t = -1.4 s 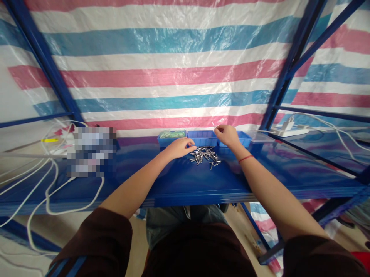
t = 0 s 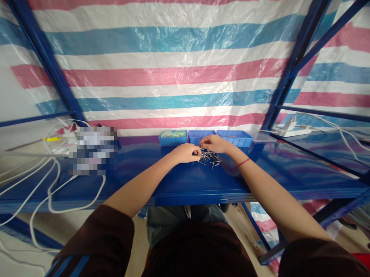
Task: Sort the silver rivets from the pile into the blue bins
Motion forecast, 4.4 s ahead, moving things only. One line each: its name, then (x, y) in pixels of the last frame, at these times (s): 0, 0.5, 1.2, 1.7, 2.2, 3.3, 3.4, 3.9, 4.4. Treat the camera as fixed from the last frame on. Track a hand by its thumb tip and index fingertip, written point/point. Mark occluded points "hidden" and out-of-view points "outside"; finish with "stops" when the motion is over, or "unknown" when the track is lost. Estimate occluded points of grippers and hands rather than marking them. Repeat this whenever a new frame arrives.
silver rivet: (200, 155) (197, 141) (197, 142) (206, 135) hidden hidden hidden hidden hidden
silver rivet: hidden hidden hidden hidden hidden hidden hidden (202, 149) (198, 142)
left hand: (200, 158)/(201, 157) (199, 147)/(197, 141) (201, 146)/(200, 146) (201, 146)/(198, 138) (205, 160)/(205, 157) (202, 156)/(206, 157) (201, 154)/(206, 156) (199, 151)/(203, 150) (197, 142)/(197, 141)
right hand: (204, 146)/(201, 149) (200, 144)/(196, 144) (196, 142)/(196, 143) (209, 135)/(208, 138) (225, 132)/(230, 123) (205, 142)/(204, 135) (205, 143)/(203, 136) (205, 146)/(202, 145) (199, 145)/(198, 146)

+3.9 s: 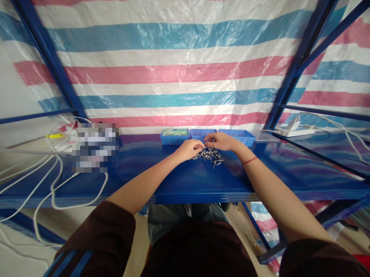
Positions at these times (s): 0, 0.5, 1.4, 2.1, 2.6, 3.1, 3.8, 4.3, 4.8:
silver rivet: (203, 148) (200, 140) (200, 138) (239, 125) hidden hidden hidden hidden hidden
silver rivet: hidden hidden hidden hidden (197, 151) (197, 144) (199, 139) (222, 125) (225, 127)
left hand: (201, 150)/(204, 148) (199, 140)/(199, 140) (199, 138)/(200, 140) (200, 156)/(197, 153) (195, 154)/(196, 155) (195, 144)/(195, 146) (199, 142)/(199, 144) (193, 148)/(196, 146) (193, 152)/(195, 152)
right hand: (207, 144)/(204, 144) (201, 144)/(200, 144) (203, 140)/(201, 140) (235, 126)/(237, 125) (208, 140)/(207, 142) (201, 145)/(200, 146) (200, 139)/(200, 141) (221, 126)/(219, 128) (224, 129)/(226, 126)

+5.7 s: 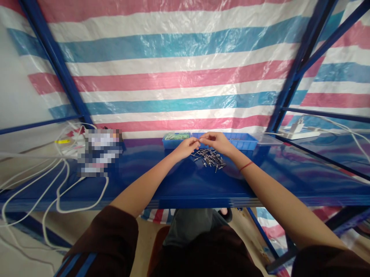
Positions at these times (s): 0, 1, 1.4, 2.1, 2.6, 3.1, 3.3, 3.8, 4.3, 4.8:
silver rivet: (199, 141) (217, 130) (230, 133) hidden hidden hidden hidden hidden hidden hidden
silver rivet: hidden hidden hidden hidden (204, 157) (201, 141) (200, 140) (199, 139) (232, 127) (224, 131)
left hand: (199, 143)/(200, 145) (203, 149)/(202, 143) (204, 160)/(206, 160) (203, 160)/(206, 160) (203, 158)/(203, 161) (201, 143)/(201, 145) (201, 140)/(202, 143) (200, 142)/(200, 142) (207, 153)/(209, 148) (207, 156)/(207, 158)
right hand: (199, 140)/(199, 142) (219, 132)/(219, 134) (229, 133)/(232, 136) (210, 141)/(210, 144) (208, 143)/(209, 146) (203, 142)/(200, 141) (202, 140)/(200, 140) (202, 139)/(201, 139) (230, 126)/(229, 131) (223, 131)/(222, 135)

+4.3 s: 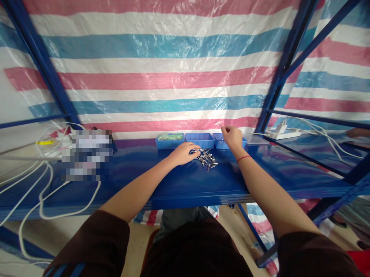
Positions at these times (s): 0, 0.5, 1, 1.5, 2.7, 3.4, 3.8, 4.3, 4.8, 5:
silver rivet: (223, 128) (216, 132) hidden hidden hidden hidden hidden hidden hidden hidden
silver rivet: hidden hidden (196, 144) (196, 141) (221, 132) hidden hidden hidden hidden hidden
silver rivet: hidden hidden hidden hidden hidden (193, 144) (191, 141) (194, 139) (194, 139) (205, 133)
left hand: (199, 153)/(201, 149) (200, 156)/(200, 158) (195, 145)/(196, 148) (196, 143)/(198, 146) (202, 162)/(204, 162) (192, 143)/(194, 142) (191, 139)/(191, 139) (195, 143)/(196, 142) (193, 140)/(191, 138) (196, 147)/(197, 141)
right hand: (221, 127)/(220, 132) (215, 132)/(214, 135) (198, 147)/(195, 146) (195, 141)/(194, 141) (221, 133)/(221, 136) (196, 150)/(194, 148) (193, 141)/(194, 144) (193, 139)/(194, 140) (195, 140)/(195, 144) (206, 133)/(206, 139)

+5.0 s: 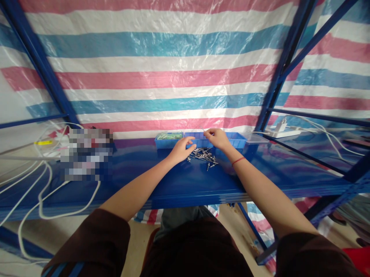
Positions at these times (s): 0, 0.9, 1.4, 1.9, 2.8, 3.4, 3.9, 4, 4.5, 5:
silver rivet: hidden (195, 145) (195, 140) (194, 140) (229, 128) hidden hidden hidden hidden hidden
silver rivet: hidden hidden hidden hidden hidden (194, 144) (194, 140) (194, 140) (195, 135) (225, 121)
left hand: (196, 146)/(196, 140) (196, 146)/(196, 148) (195, 141)/(197, 145) (195, 143)/(196, 143) (198, 157)/(199, 157) (194, 145)/(195, 145) (194, 139)/(193, 140) (193, 139)/(193, 139) (191, 138)/(191, 138) (193, 153)/(192, 151)
right hand: (205, 132)/(205, 138) (202, 141)/(199, 142) (196, 142)/(193, 141) (195, 140)/(193, 140) (227, 128)/(228, 126) (196, 146)/(195, 146) (193, 145)/(194, 149) (193, 145)/(194, 148) (196, 136)/(197, 136) (224, 123)/(221, 122)

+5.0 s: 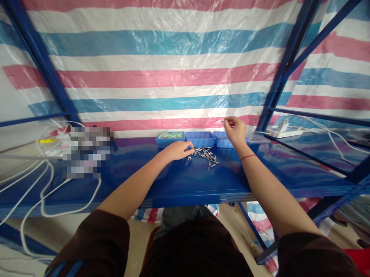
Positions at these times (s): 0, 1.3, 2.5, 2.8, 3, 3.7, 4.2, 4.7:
silver rivet: hidden (195, 149) (194, 138) (196, 137) (202, 131) (225, 131) hidden hidden
left hand: (194, 152)/(193, 150) (195, 152)/(194, 153) (197, 142)/(196, 143) (195, 138)/(193, 140) (196, 144)/(196, 141) (198, 158)/(199, 160) (194, 146)/(195, 149) (191, 141)/(192, 144)
right hand: (225, 122)/(223, 122) (201, 148)/(197, 148) (195, 139)/(193, 139) (197, 137)/(196, 138) (204, 131)/(204, 136) (223, 130)/(225, 133) (202, 148)/(199, 147) (197, 144)/(197, 142)

